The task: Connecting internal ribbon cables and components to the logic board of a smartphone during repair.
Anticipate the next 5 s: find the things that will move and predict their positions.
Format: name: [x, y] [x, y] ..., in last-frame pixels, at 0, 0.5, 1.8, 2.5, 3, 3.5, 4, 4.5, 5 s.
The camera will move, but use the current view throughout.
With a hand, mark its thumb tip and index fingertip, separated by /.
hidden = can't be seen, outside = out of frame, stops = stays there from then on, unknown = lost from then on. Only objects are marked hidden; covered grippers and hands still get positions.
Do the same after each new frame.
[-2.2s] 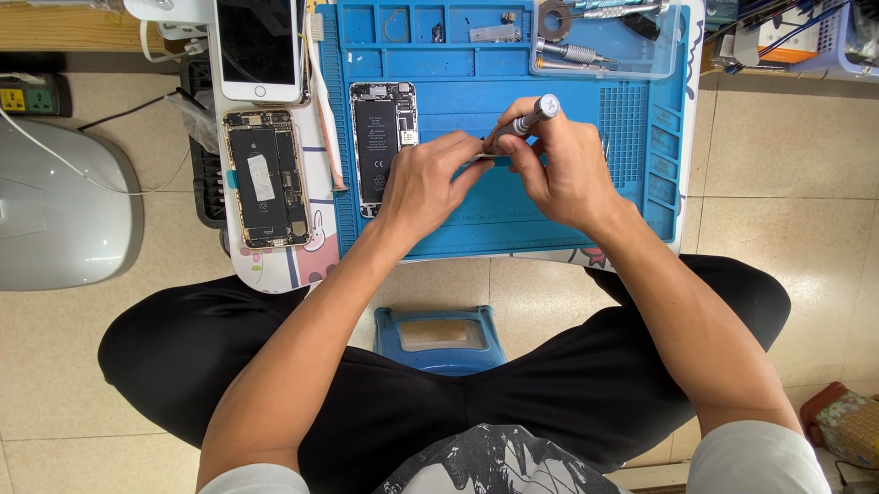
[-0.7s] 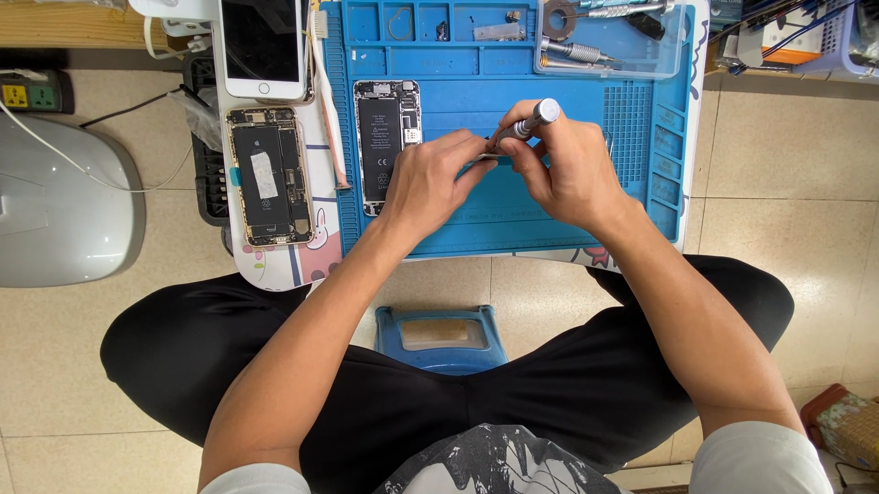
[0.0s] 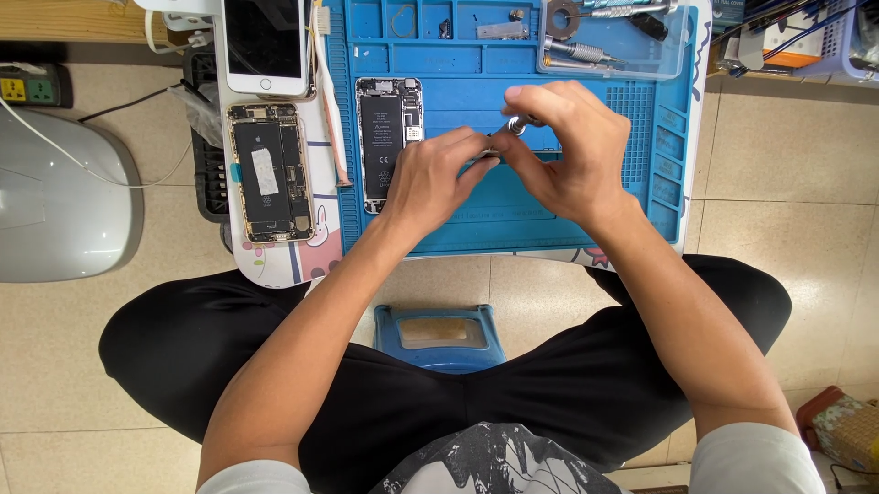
silver precision screwdriver: [515, 125] [515, 117] [513, 125] [517, 126] [568, 89] [563, 144] stops
left hand: [494, 158]/[492, 148] [494, 157]/[495, 147] [495, 157]/[494, 147] [493, 158]/[491, 149] [481, 161]/[496, 147] [472, 155]/[493, 152] stops
right hand: [498, 122]/[508, 101] [510, 109]/[506, 87] [501, 119]/[507, 93] [498, 120]/[504, 102] [549, 98]/[565, 46] [554, 150]/[548, 140] [557, 151]/[554, 149] stops

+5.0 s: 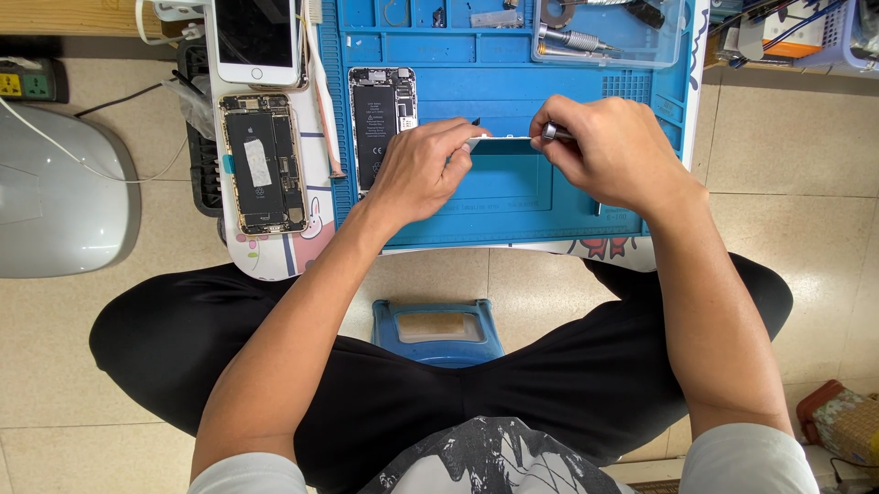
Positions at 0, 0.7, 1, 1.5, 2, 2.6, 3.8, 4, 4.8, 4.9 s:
silver precision screwdriver: [554, 132] [552, 130] [552, 131] [551, 131] [552, 131] [552, 132] [540, 161] [540, 161] [655, 37] [641, 31]
phone screen assembly: [522, 144] [522, 144] [522, 144] [520, 144] [519, 144] [521, 144] [506, 161] stops
left hand: [463, 143]/[487, 136] [462, 142]/[490, 136] [460, 143]/[489, 137] [456, 149]/[488, 134] [445, 153]/[487, 131] [454, 94]/[450, 104] [502, 173]/[509, 153] [501, 164]/[508, 159] [520, 169]/[523, 163] [517, 166]/[518, 161]
right hand: [552, 139]/[547, 137] [552, 138]/[547, 137] [551, 138]/[547, 136] [551, 137]/[547, 136] [551, 137]/[546, 135] [551, 138]/[540, 136] [530, 165]/[532, 161] [530, 164]/[527, 157] [651, 39]/[657, 23] [637, 37]/[642, 17]

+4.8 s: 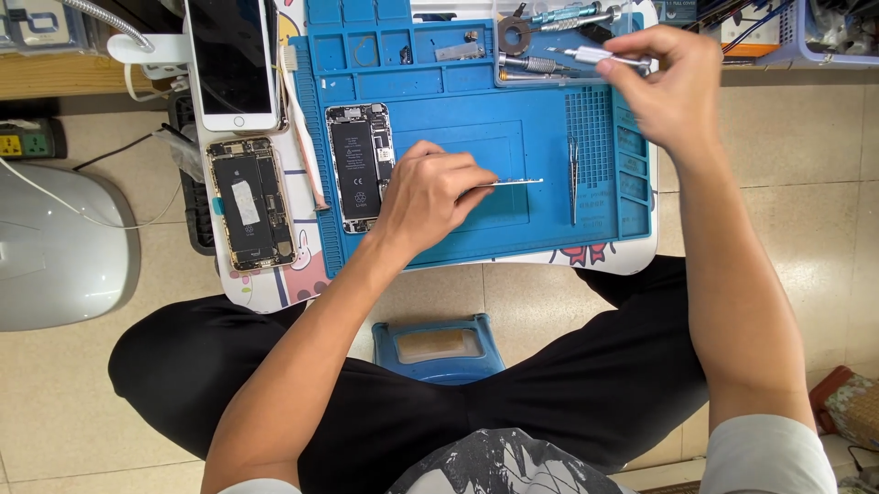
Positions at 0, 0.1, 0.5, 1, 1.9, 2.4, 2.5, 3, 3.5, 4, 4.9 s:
silver precision screwdriver: [604, 58] [592, 52] [569, 44] stops
curved metal tweezers: [573, 182] [573, 182] [573, 182] [573, 182] [655, 144] [685, 145] [683, 145] [683, 144] [674, 146] [675, 143] [613, 174]
right hand: [601, 59]/[605, 45] [589, 58]/[591, 41] [572, 50]/[574, 36] [588, 56]/[582, 53] [652, 155]/[668, 126] [655, 131]/[650, 127] [652, 126]/[653, 128] [659, 124]/[657, 127] [643, 133]/[645, 131] [645, 131]/[643, 130] [561, 170]/[562, 168]

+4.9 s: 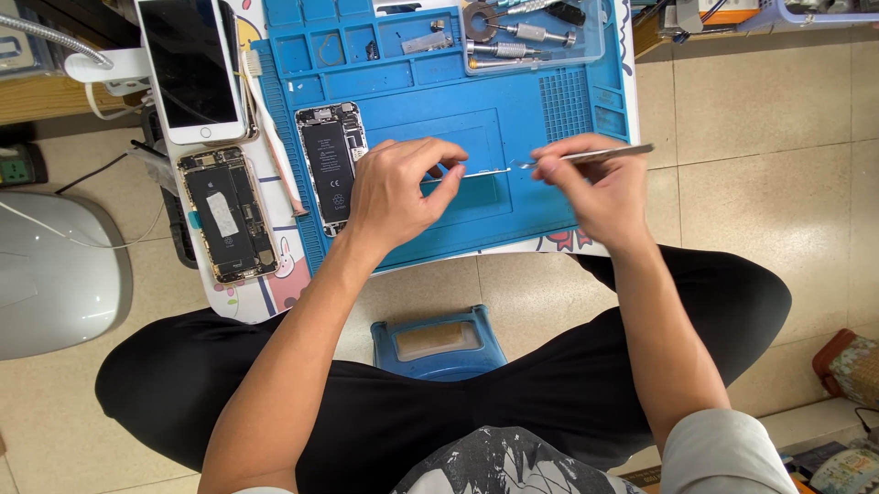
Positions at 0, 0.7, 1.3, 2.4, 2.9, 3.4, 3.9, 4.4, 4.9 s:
curved metal tweezers: [586, 156] [529, 158] [538, 160] [521, 180] [520, 183] [520, 180] [528, 160] [516, 170] [513, 173]
right hand: [537, 156]/[539, 154] [488, 165]/[486, 164] [495, 166]/[503, 156] [485, 172]/[483, 179] [486, 174]/[482, 181] [483, 172]/[482, 178] [490, 163]/[492, 163] [482, 173]/[483, 173] [482, 175]/[481, 175]

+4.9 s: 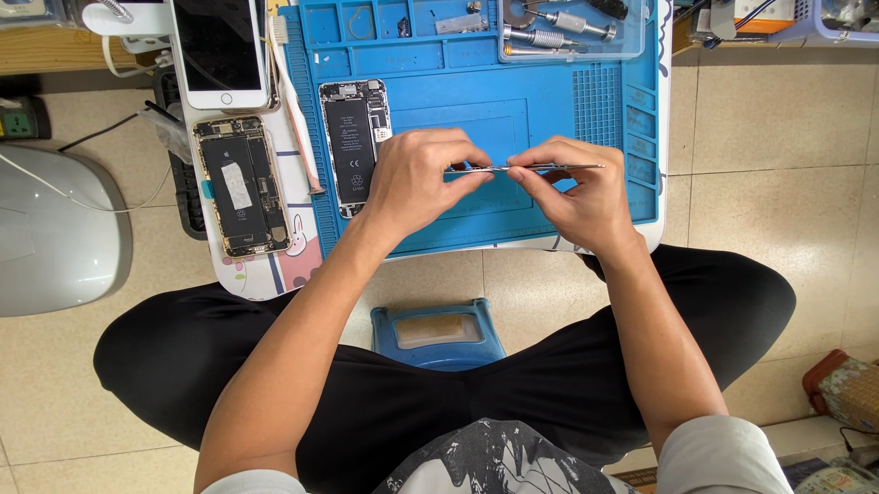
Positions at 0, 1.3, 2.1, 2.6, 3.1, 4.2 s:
silver precision screwdriver: [577, 23] [577, 23] [577, 23] [577, 23] [577, 23] [565, 98]
curved metal tweezers: [549, 167] [570, 151] [571, 132] [563, 135] [565, 146] [565, 146]
right hand: [512, 168]/[511, 167] [527, 147]/[531, 146] [565, 135]/[561, 120] [560, 149]/[555, 121] [589, 63]/[584, 56] [546, 107]/[558, 99]

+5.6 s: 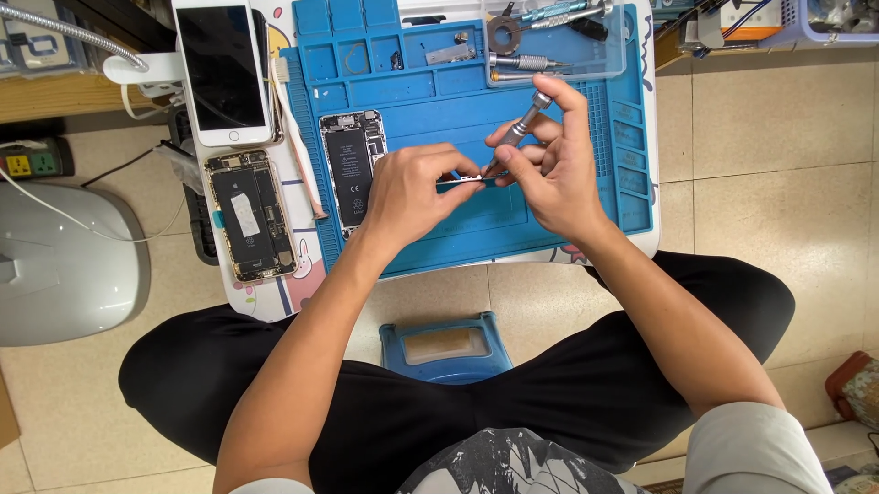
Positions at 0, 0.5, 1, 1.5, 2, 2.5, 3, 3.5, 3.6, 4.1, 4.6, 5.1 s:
silver precision screwdriver: [518, 130] [516, 131] [514, 132] [507, 142] [494, 151] [488, 157] [493, 153] [494, 156] [496, 154] [504, 145] [589, 47] [571, 37]
right hand: [502, 148]/[536, 86] [503, 142]/[540, 85] [502, 142]/[538, 86] [493, 156]/[525, 107] [485, 147]/[496, 130] [490, 155]/[494, 136] [490, 144]/[492, 137] [483, 146]/[492, 145] [484, 143]/[494, 143] [495, 141]/[503, 124] [621, 46]/[640, 38] [588, 42]/[585, 32]

